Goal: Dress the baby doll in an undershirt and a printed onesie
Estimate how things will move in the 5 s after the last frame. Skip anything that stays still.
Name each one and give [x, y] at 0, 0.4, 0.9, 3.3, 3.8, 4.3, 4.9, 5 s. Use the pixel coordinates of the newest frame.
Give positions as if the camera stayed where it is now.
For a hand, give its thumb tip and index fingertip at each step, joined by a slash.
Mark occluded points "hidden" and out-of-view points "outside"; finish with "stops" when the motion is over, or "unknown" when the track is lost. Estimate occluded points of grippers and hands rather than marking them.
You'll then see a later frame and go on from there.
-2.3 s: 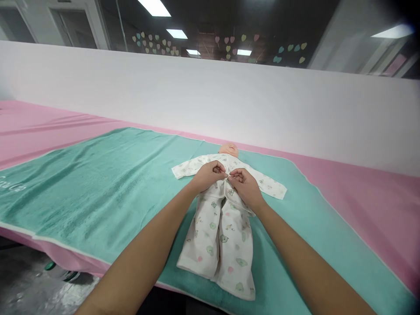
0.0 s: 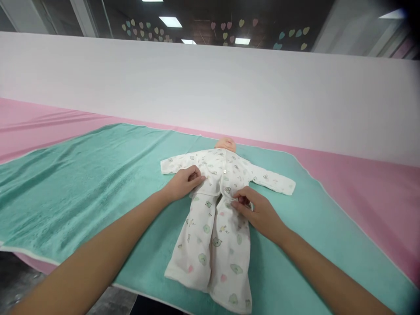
pastel printed baby pants: [213, 245] [213, 246] [216, 237] [216, 243] stops
left hand: [204, 178]/[198, 182] [211, 212]/[205, 212] [195, 297]/[204, 289] outside outside [216, 153]/[223, 149] [218, 153]/[226, 148] [219, 152]/[228, 148]
right hand: [234, 203]/[234, 202] [224, 257]/[221, 238] [245, 312]/[214, 302] unknown

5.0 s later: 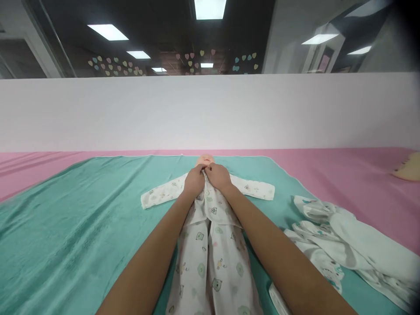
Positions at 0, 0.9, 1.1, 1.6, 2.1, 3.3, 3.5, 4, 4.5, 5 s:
baby doll: [208, 198] [208, 198] [208, 198] [208, 198] [208, 198] [208, 198] [208, 198] [206, 190] [211, 193] [217, 188]
pastel printed baby shirt: [209, 192] [209, 195] [208, 195] [209, 192] [210, 194] [210, 191] [205, 188] [200, 188] [186, 203] [192, 203]
left hand: [201, 172]/[209, 166] [199, 183]/[208, 179] [198, 183]/[208, 182] [199, 191]/[209, 192] [201, 195]/[212, 193] [200, 191]/[200, 190] [173, 186]/[175, 188] [170, 187]/[168, 181] [170, 190]/[172, 183] [164, 194]/[166, 185]
right hand: [209, 168]/[210, 173] [209, 184]/[212, 190] [212, 180]/[213, 186] [207, 202]/[214, 203] [215, 202]/[216, 209] [237, 193]/[233, 188] [203, 187]/[200, 184] [183, 188]/[179, 186] [176, 191]/[176, 181] [189, 180]/[188, 172]

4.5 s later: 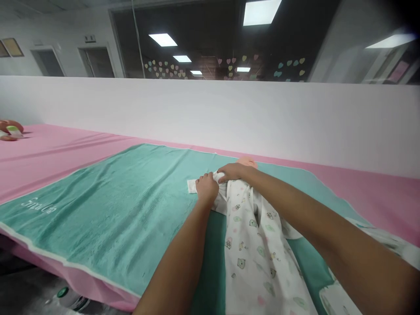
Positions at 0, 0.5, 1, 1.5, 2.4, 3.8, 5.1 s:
baby doll: [248, 192] [258, 189] [254, 193] [257, 189] [241, 187] stops
pastel printed baby shirt: [224, 196] [230, 196] [230, 197] [272, 206] [272, 205] [276, 207] [276, 207]
pastel printed baby pants: [259, 254] [259, 254] [259, 254] [259, 254] [259, 254] [252, 239] [262, 262]
left hand: [212, 181]/[213, 176] [207, 183]/[208, 176] [207, 182]/[207, 180] [231, 177]/[232, 168] [270, 193]/[273, 189] [239, 193]/[236, 176] [235, 212]/[230, 213]
right hand: [219, 183]/[216, 174] [234, 175]/[231, 169] [245, 173]/[239, 170] [301, 194]/[306, 201] [319, 190]/[313, 198] [265, 202]/[263, 184] [276, 215]/[282, 218]

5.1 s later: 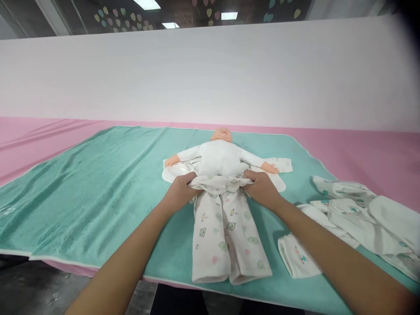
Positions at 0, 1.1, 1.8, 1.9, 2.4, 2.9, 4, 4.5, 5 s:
baby doll: [220, 163] [220, 163] [220, 163] [220, 163] [220, 163] [223, 168] [122, 147] [90, 161] [82, 162]
pastel printed baby pants: [224, 227] [237, 299] hidden hidden hidden [186, 203] hidden hidden [176, 186]
left hand: [201, 187]/[198, 188] [222, 288]/[221, 256] unknown
right hand: [244, 184]/[250, 186] [250, 288]/[248, 257] unknown

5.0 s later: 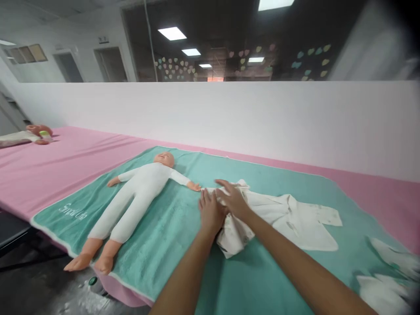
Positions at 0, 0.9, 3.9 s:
pastel printed baby shirt: [289, 219] [249, 244] hidden
pastel printed baby pants: [233, 227] [292, 305] hidden
left hand: [229, 206]/[217, 193] [290, 284]/[292, 243] unknown
right hand: [218, 189]/[218, 182] [314, 245]/[264, 237] unknown

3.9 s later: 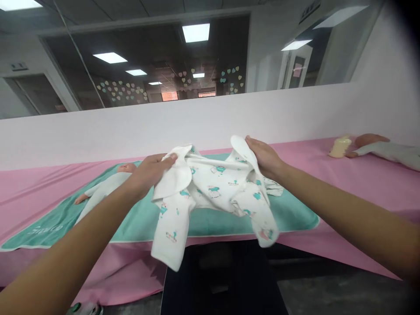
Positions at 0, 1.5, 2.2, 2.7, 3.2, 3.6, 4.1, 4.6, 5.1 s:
white baby shirt with teal print: [213, 186] [201, 293] [197, 269] [206, 198] [202, 178] [204, 180] [204, 179] [203, 178] [201, 175]
left hand: [178, 156]/[173, 171] [125, 240]/[134, 233] [137, 228]/[148, 217] unknown
right hand: [249, 133]/[243, 147] [254, 211]/[267, 211] [266, 207]/[245, 203] [232, 177]/[237, 181] [221, 168]/[216, 163] [204, 178]/[206, 173] [204, 173]/[208, 169] [203, 187]/[204, 180] [225, 184]/[224, 186]

